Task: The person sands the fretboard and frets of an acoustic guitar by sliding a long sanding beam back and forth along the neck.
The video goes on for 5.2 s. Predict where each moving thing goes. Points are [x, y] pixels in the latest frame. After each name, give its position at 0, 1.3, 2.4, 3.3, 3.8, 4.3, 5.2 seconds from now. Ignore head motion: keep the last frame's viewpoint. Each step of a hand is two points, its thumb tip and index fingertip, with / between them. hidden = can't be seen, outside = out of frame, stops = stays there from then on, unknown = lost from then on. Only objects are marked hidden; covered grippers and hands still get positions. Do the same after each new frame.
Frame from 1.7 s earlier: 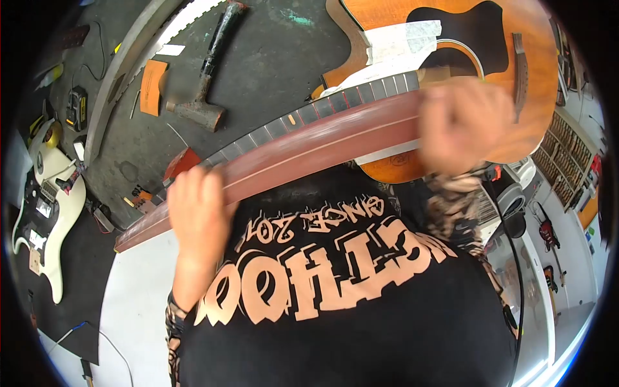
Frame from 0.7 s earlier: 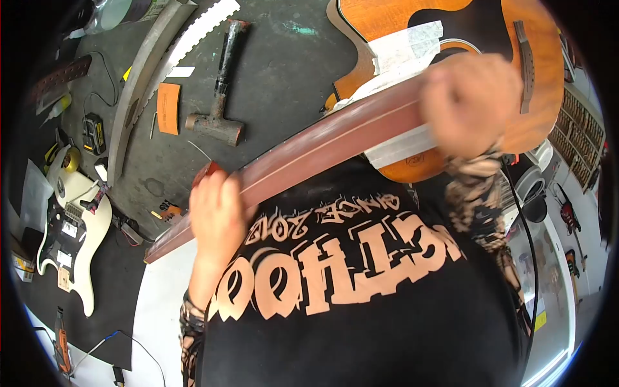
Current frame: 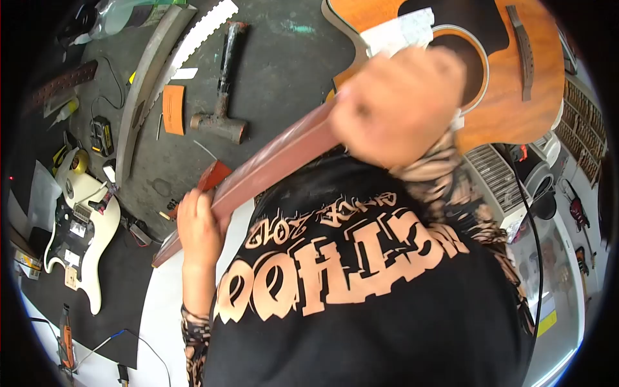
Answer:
long reddish-brown sanding beam: [263, 169] [279, 162] [270, 155] [257, 146] [221, 199] [278, 164] [282, 162]
left hand: [224, 213]/[213, 192] [205, 239]/[174, 203] [379, 116]/[368, 84] [406, 96]/[393, 61] [276, 151]/[264, 138] [397, 99]/[387, 73] [406, 97]/[394, 74]
right hand: [348, 87]/[364, 99] [453, 53]/[461, 30] [432, 38]/[444, 34] [471, 19]/[474, 15] [316, 86]/[351, 56] [475, 41]/[490, 32] [481, 38]/[493, 29]

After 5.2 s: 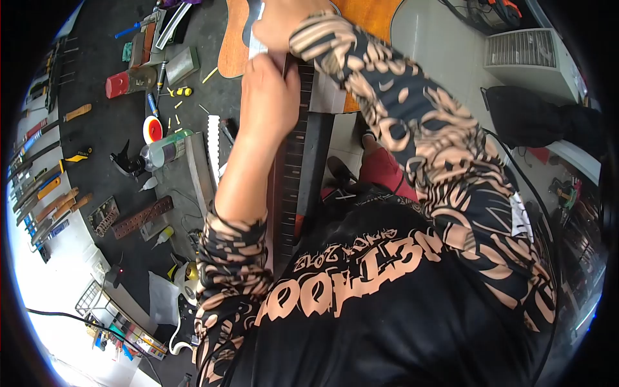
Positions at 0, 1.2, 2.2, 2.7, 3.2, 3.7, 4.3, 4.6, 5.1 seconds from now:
long reddish-brown sanding beam: [276, 166] [282, 206] [285, 216] [283, 175] [287, 186] [290, 210] [293, 175] [291, 195] [309, 159]
left hand: [293, 68]/[273, 68] [292, 140]/[277, 135] [291, 163]/[276, 159] [302, 74]/[281, 72] [305, 92]/[288, 87] [302, 144]/[289, 139] [317, 86]/[297, 76] [309, 156]/[294, 148] [316, 91]/[308, 83]
right hand: [260, 6]/outside [265, 80]/[262, 59] [264, 106]/[257, 76] [269, 19]/[276, 3] [278, 27]/[281, 12] [277, 85]/[274, 63] [285, 22]/[284, 5] [287, 94]/[269, 66] [312, 17]/outside

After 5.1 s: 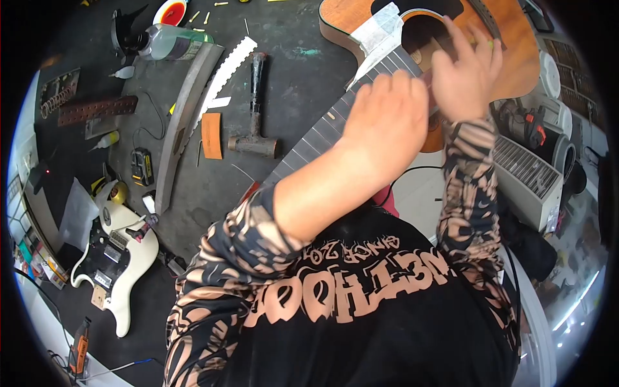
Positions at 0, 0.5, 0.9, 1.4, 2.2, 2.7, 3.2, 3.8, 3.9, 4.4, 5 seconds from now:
long reddish-brown sanding beam: [343, 160] [332, 155] [346, 152] [330, 156] [322, 165] [361, 110] [328, 143] [333, 131] [316, 147] [364, 90] [339, 115]
left hand: [405, 112]/[405, 100] [372, 144]/[371, 131] [402, 111]/[400, 99] [352, 152]/[351, 130] [326, 181]/[329, 147] [393, 116]/[391, 90] [326, 175]/[326, 131] [340, 153]/[339, 116] [319, 174]/[318, 134] [400, 87]/[398, 64] [342, 144]/[342, 107]
right hand: [446, 51]/[446, 18] [413, 79]/[422, 31] [442, 48]/[447, 14] [420, 73]/[448, 34] unknown

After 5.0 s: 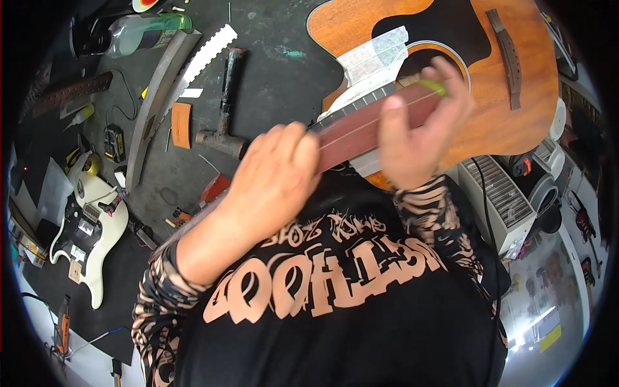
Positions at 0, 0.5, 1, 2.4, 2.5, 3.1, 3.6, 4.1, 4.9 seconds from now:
long reddish-brown sanding beam: [300, 157] [316, 146] [339, 127] [273, 171] [277, 167] [299, 144] [342, 118] [277, 175] [285, 177]
left hand: [302, 174]/[308, 141] [334, 153]/[335, 130] [359, 137]/[362, 111] [272, 186]/[274, 154] [275, 184]/[279, 150] [312, 158]/[312, 131] [371, 125]/[375, 100] [273, 193]/[276, 158] [290, 193]/[292, 159]
right hand: [386, 98]/[435, 60] [423, 80]/[466, 49] [449, 62]/[484, 38] [334, 120]/[387, 73] [342, 115]/[392, 69] [399, 79]/[444, 45] [468, 56]/[496, 35] [336, 131]/[395, 83] [361, 128]/[419, 86]

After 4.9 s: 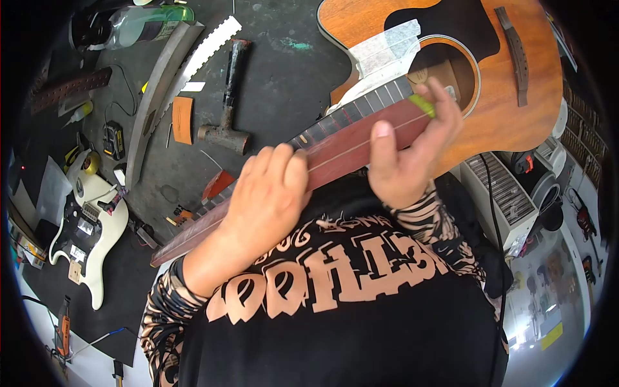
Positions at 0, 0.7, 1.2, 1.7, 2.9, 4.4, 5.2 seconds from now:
long reddish-brown sanding beam: [295, 171] [314, 159] [338, 122] [279, 163] [350, 151] [292, 187] [275, 197]
left hand: [298, 189]/[301, 154] [330, 170]/[336, 140] [365, 131]/[373, 100] [278, 182]/[279, 146] [390, 142]/[398, 121] [327, 182]/[316, 162] [297, 194]/[281, 189]
right hand: [375, 121]/[433, 80] [424, 99]/[472, 69] [460, 54]/[496, 34] [346, 107]/[406, 60] [484, 77]/[511, 58] [396, 125]/[396, 122] [346, 145]/[355, 146]

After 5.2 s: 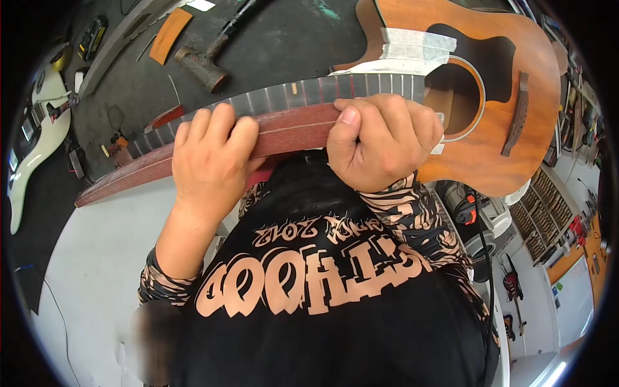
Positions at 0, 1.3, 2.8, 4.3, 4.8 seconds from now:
long reddish-brown sanding beam: [237, 140] [311, 97] [317, 96] [309, 136] [274, 125]
left hand: [257, 151]/[245, 137] [397, 95]/[401, 82] [395, 97]/[405, 78] [378, 134]/[381, 130] [270, 146]/[269, 119]
right hand: [347, 109]/[353, 116] [497, 78]/[479, 81] [499, 77]/[481, 77] [477, 122]/[463, 121] [385, 101]/[382, 106]

